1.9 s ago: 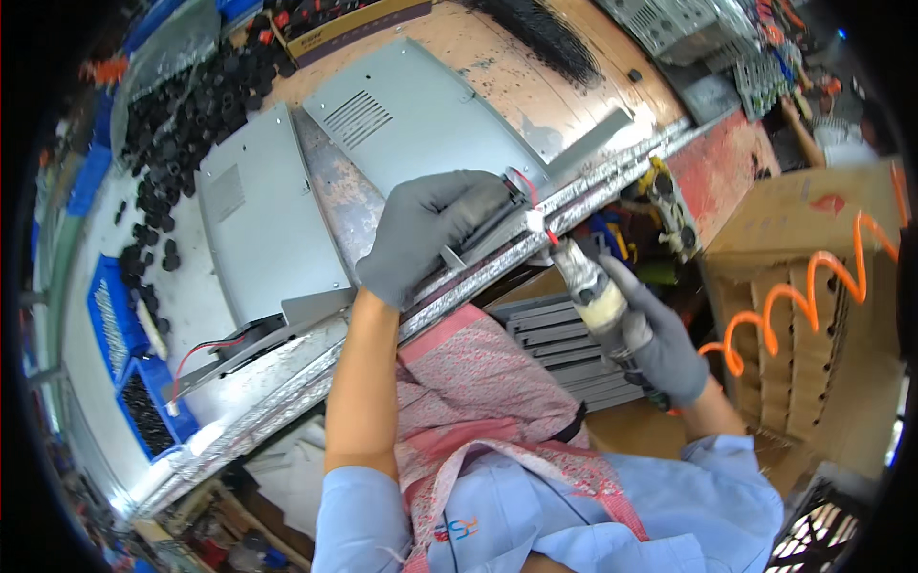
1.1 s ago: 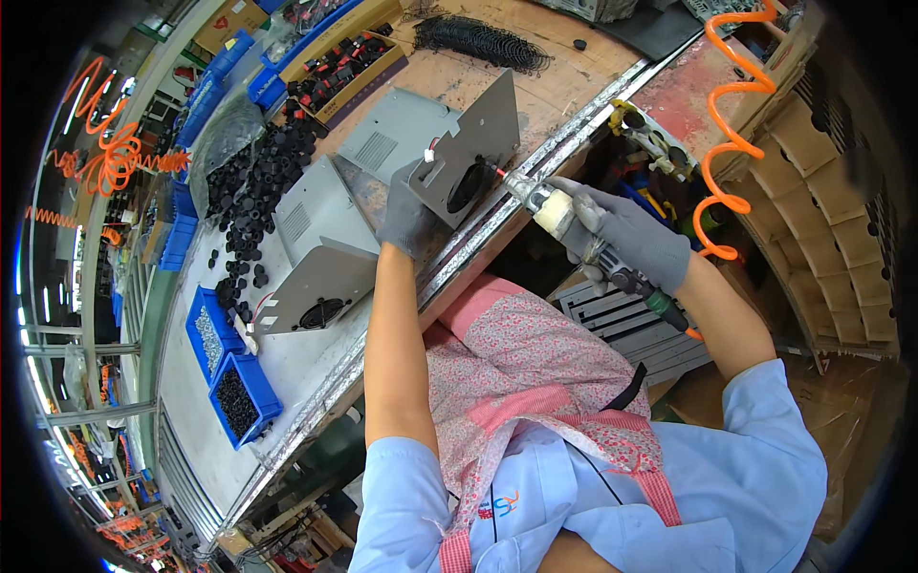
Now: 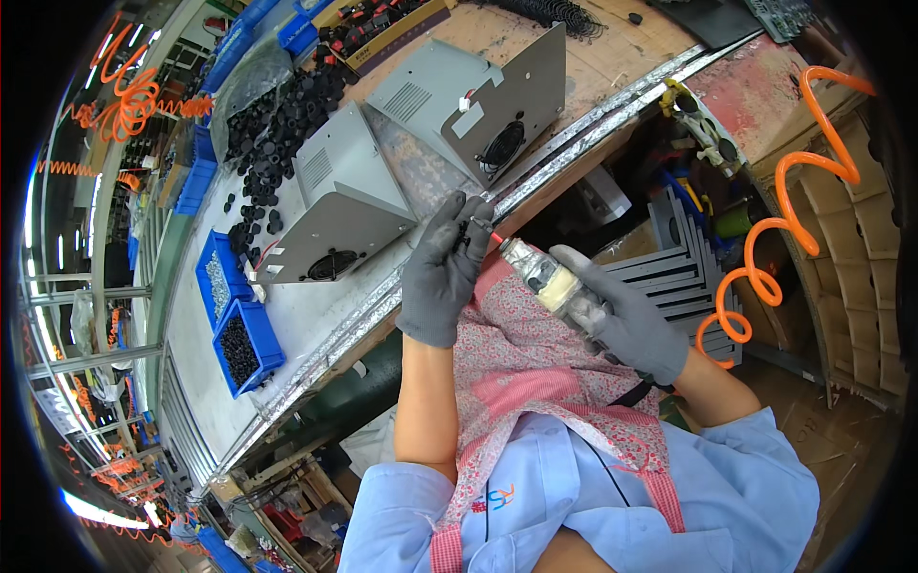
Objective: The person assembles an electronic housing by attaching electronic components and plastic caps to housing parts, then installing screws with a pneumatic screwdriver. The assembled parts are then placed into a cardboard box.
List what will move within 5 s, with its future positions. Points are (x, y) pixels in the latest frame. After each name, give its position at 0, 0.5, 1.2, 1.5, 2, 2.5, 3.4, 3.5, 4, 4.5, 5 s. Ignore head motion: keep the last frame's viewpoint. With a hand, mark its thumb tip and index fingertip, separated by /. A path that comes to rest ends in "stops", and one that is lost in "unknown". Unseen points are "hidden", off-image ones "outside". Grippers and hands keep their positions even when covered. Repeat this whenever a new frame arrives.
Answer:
pneumatic screwdriver: (561, 291) (557, 291) (560, 285) (579, 265) (581, 258) (565, 247) (560, 245) (566, 256) (564, 281) (556, 286) (558, 290)
left hand: (445, 217)/(455, 196) (453, 212)/(468, 187) (464, 204)/(476, 190) (454, 202)/(463, 184) (512, 183)/(495, 135) (510, 179)/(492, 147) (507, 179)/(485, 155) (493, 181)/(470, 165) (450, 216)/(468, 199) (449, 207)/(474, 210) (458, 197)/(479, 214)
right hand: (576, 310)/(558, 253) (572, 312)/(552, 257) (573, 305)/(561, 243) (591, 286)/(577, 233) (600, 278)/(582, 226) (588, 260)/(569, 212) (602, 229)/(548, 224) (594, 253)/(558, 229) (577, 303)/(565, 240) (570, 305)/(561, 250) (571, 306)/(557, 256)

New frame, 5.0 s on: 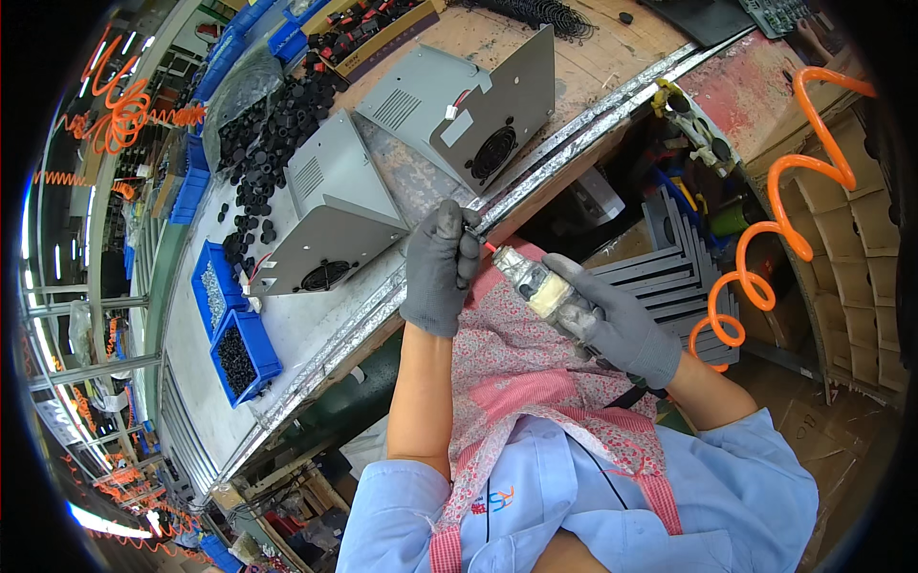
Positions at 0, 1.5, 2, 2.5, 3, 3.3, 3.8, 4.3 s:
pneumatic screwdriver: (551, 297) (561, 252) (561, 256) (550, 297) (554, 299) (583, 262) (593, 224) (597, 217)
left hand: (449, 205)/(471, 221) (429, 192)/(459, 184) (436, 216)/(448, 200) (448, 214)/(465, 198) (457, 213)/(475, 197) (431, 214)/(456, 197) (507, 187)/(490, 171) (504, 186)/(492, 171)
right hand: (565, 312)/(550, 262) (575, 259)/(563, 226) (572, 271)/(563, 233) (562, 317)/(553, 266) (570, 313)/(554, 267) (599, 282)/(583, 238) (607, 238)/(597, 196) (609, 218)/(597, 190)

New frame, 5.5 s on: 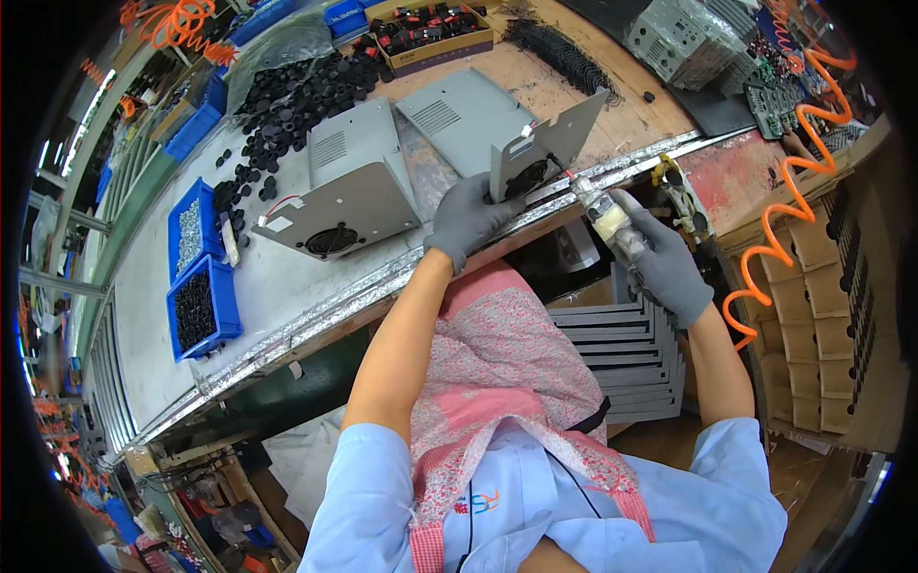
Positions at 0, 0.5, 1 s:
pneumatic screwdriver: (612, 223) (650, 257) (673, 242)
left hand: (520, 204)/(510, 186) (249, 280)/(248, 268) (188, 303)/(184, 286)
right hand: (623, 240)/(615, 201) (662, 265)/(655, 226) (683, 255)/(682, 212)

